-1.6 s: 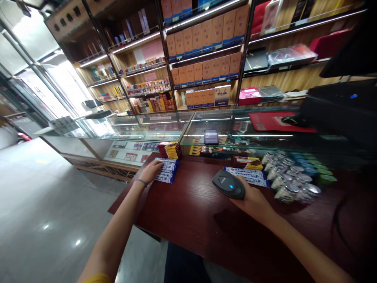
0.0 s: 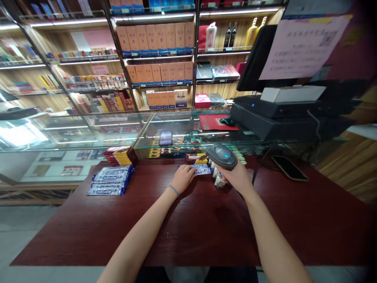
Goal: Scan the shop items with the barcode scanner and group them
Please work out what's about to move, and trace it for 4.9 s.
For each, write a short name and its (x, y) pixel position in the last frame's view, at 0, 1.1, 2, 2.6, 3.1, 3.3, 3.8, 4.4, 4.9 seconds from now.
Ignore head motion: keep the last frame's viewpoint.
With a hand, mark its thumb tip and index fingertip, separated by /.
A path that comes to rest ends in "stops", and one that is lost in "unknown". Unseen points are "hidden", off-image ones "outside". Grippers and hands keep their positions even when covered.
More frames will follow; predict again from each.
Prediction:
dark gray handheld barcode scanner: (222, 156) (189, 177) (179, 184) (178, 185) (195, 169) (208, 162) (229, 157) (220, 160) (190, 179)
blue and white snack bar: (199, 171) (157, 167) (117, 163) (119, 171) (114, 170) stops
blue and white snack bar: (200, 168) (200, 168) (200, 168) (200, 168) (200, 168) (200, 168) (199, 170) (176, 165) (160, 169)
left hand: (197, 174)/(199, 171) (157, 165)/(161, 168) (117, 167)/(118, 160) (115, 175)/(119, 171) (137, 169)/(140, 162) (165, 170)/(168, 162) (197, 174)/(199, 168) (175, 163)/(177, 162) (160, 166)/(160, 165)
right hand: (216, 164)/(220, 158) (192, 187)/(192, 175) (179, 195)/(179, 179) (179, 195)/(179, 180) (193, 180)/(193, 165) (204, 172)/(205, 158) (223, 165)/(225, 161) (212, 168)/(216, 161) (191, 189)/(189, 171)

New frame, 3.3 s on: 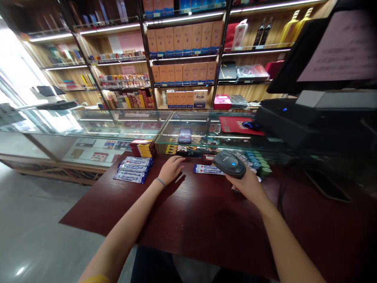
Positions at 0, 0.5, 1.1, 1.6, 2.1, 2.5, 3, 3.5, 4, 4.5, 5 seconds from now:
dark gray handheld barcode scanner: (230, 164) (254, 162) (244, 163) (208, 178) (210, 177) (207, 176) (192, 184) (192, 184) (196, 181) (226, 165) (245, 160)
blue and white snack bar: (209, 171) (218, 171) (195, 163) (178, 165) (179, 165) (163, 151) (136, 162) stops
blue and white snack bar: (208, 167) (208, 167) (208, 167) (208, 167) (208, 167) (208, 167) (208, 167) (208, 167) (208, 167) (208, 167) (215, 168)
left hand: (183, 166)/(186, 159) (214, 175)/(217, 169) (193, 161)/(195, 160) (178, 162)/(179, 161) (179, 162)/(179, 161) (167, 155)/(166, 149) (130, 171)/(135, 167) (129, 173)/(135, 167) (132, 172)/(137, 166) (187, 165)/(192, 158) (211, 172)/(214, 167)
right hand: (224, 173)/(226, 160) (246, 169)/(249, 165) (235, 170)/(238, 164) (209, 188)/(208, 171) (210, 187)/(210, 174) (205, 185)/(206, 172) (194, 194)/(194, 184) (194, 194)/(195, 183) (198, 192)/(198, 181) (222, 174)/(225, 162) (238, 169)/(242, 163)

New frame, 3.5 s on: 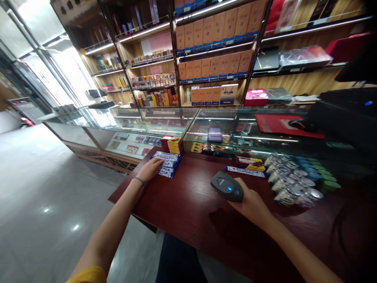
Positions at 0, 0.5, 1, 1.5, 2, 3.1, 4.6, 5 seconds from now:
dark gray handheld barcode scanner: (227, 186) (232, 184) (273, 171) (303, 168) (292, 170) (246, 182) (232, 184) (236, 181)
blue and white snack bar: (246, 171) (246, 171) (246, 171) (252, 172) (237, 163) (207, 165) (169, 154) (171, 154)
left hand: (161, 167)/(166, 161) (163, 166)/(168, 161) (220, 165)/(226, 159) (246, 176)/(249, 171) (230, 165)/(233, 164) (206, 164)/(208, 163) (164, 155)/(171, 152) (170, 154)/(174, 151)
right hand: (229, 198)/(230, 186) (233, 196)/(234, 184) (267, 180)/(271, 167) (293, 178)/(297, 170) (282, 177)/(285, 167) (246, 194)/(247, 181) (234, 194)/(234, 182) (237, 193)/(238, 181)

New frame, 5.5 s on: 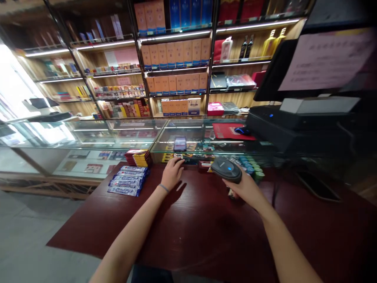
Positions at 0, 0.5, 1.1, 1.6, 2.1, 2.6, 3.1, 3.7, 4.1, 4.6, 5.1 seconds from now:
dark gray handheld barcode scanner: (227, 170) (253, 165) (251, 166) (222, 174) (201, 189) (202, 186) (204, 184) (204, 185) (205, 184) (228, 170) (257, 166)
red and yellow flat packet: (206, 164) (213, 164) (212, 165) (175, 169) (172, 168) (171, 168) (155, 161) (137, 153) stops
left hand: (182, 168)/(185, 160) (215, 175)/(220, 166) (209, 170)/(215, 166) (175, 171)/(171, 168) (172, 170)/(170, 166) (172, 171)/(169, 168) unknown
right hand: (223, 178)/(225, 166) (248, 173)/(251, 169) (244, 173)/(248, 168) (216, 183)/(219, 172) (202, 199)/(203, 189) (203, 196)/(204, 185) (204, 193)/(204, 181) (203, 192)/(205, 183) (204, 193)/(206, 183) (223, 179)/(224, 169) (253, 176)/(254, 170)

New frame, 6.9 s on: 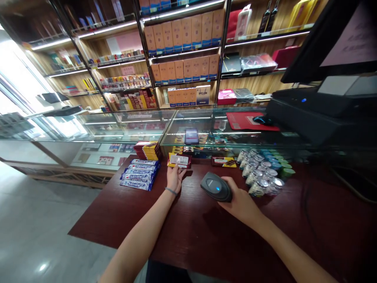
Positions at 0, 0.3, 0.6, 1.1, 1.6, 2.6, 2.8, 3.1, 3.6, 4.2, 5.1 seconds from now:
dark gray handheld barcode scanner: (216, 187) (218, 187) (218, 185) (221, 182) (221, 182) (224, 182) (234, 176) (265, 167) (298, 164) (300, 163) (220, 184)
red and yellow flat packet: (180, 160) (179, 160) (179, 161) (173, 157) (141, 144) (147, 145) stops
red and yellow flat packet: (224, 162) (224, 162) (224, 162) (224, 162) (224, 162) (224, 162) (224, 162) (224, 162) (227, 161) (227, 163) (174, 165)
left hand: (178, 163)/(176, 162) (178, 163)/(176, 161) (179, 162)/(176, 162) (173, 160)/(170, 160) (137, 147)/(141, 143) (146, 150)/(151, 144) (151, 151)/(153, 141) (187, 155)/(188, 145) (233, 172)/(234, 161) (230, 168)/(231, 165) (172, 166)/(171, 164)
right hand: (219, 199)/(219, 183) (220, 198)/(221, 188) (220, 196)/(222, 183) (222, 193)/(223, 181) (221, 193)/(222, 181) (224, 191)/(224, 179) (233, 186)/(234, 172) (260, 177)/(261, 167) (289, 174)/(293, 168) (288, 171)/(290, 166) (222, 196)/(222, 175)

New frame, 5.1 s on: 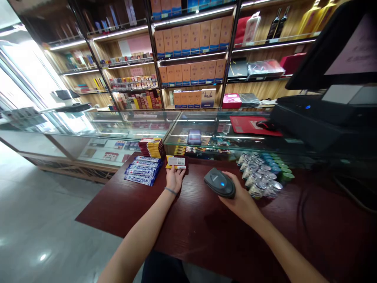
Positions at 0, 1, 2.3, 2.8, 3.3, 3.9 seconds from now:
dark gray handheld barcode scanner: (220, 183) (220, 185) (222, 183) (263, 169) (324, 174) (333, 176)
red and yellow flat packet: (176, 163) (173, 157) (152, 141) stops
small silver-lidded candy bottle: (256, 192) (256, 192) (256, 192) (255, 192) (254, 193) (249, 187)
left hand: (175, 164)/(173, 162) (174, 160)/(169, 158) (154, 146)/(156, 141) (175, 151)/(173, 140) (258, 188)/(251, 172) (261, 194)/(260, 182)
right hand: (220, 195)/(222, 174) (220, 196)/(221, 183) (220, 192)/(221, 180) (251, 176)/(255, 176) (310, 184)/(320, 190) (317, 185)/(328, 191)

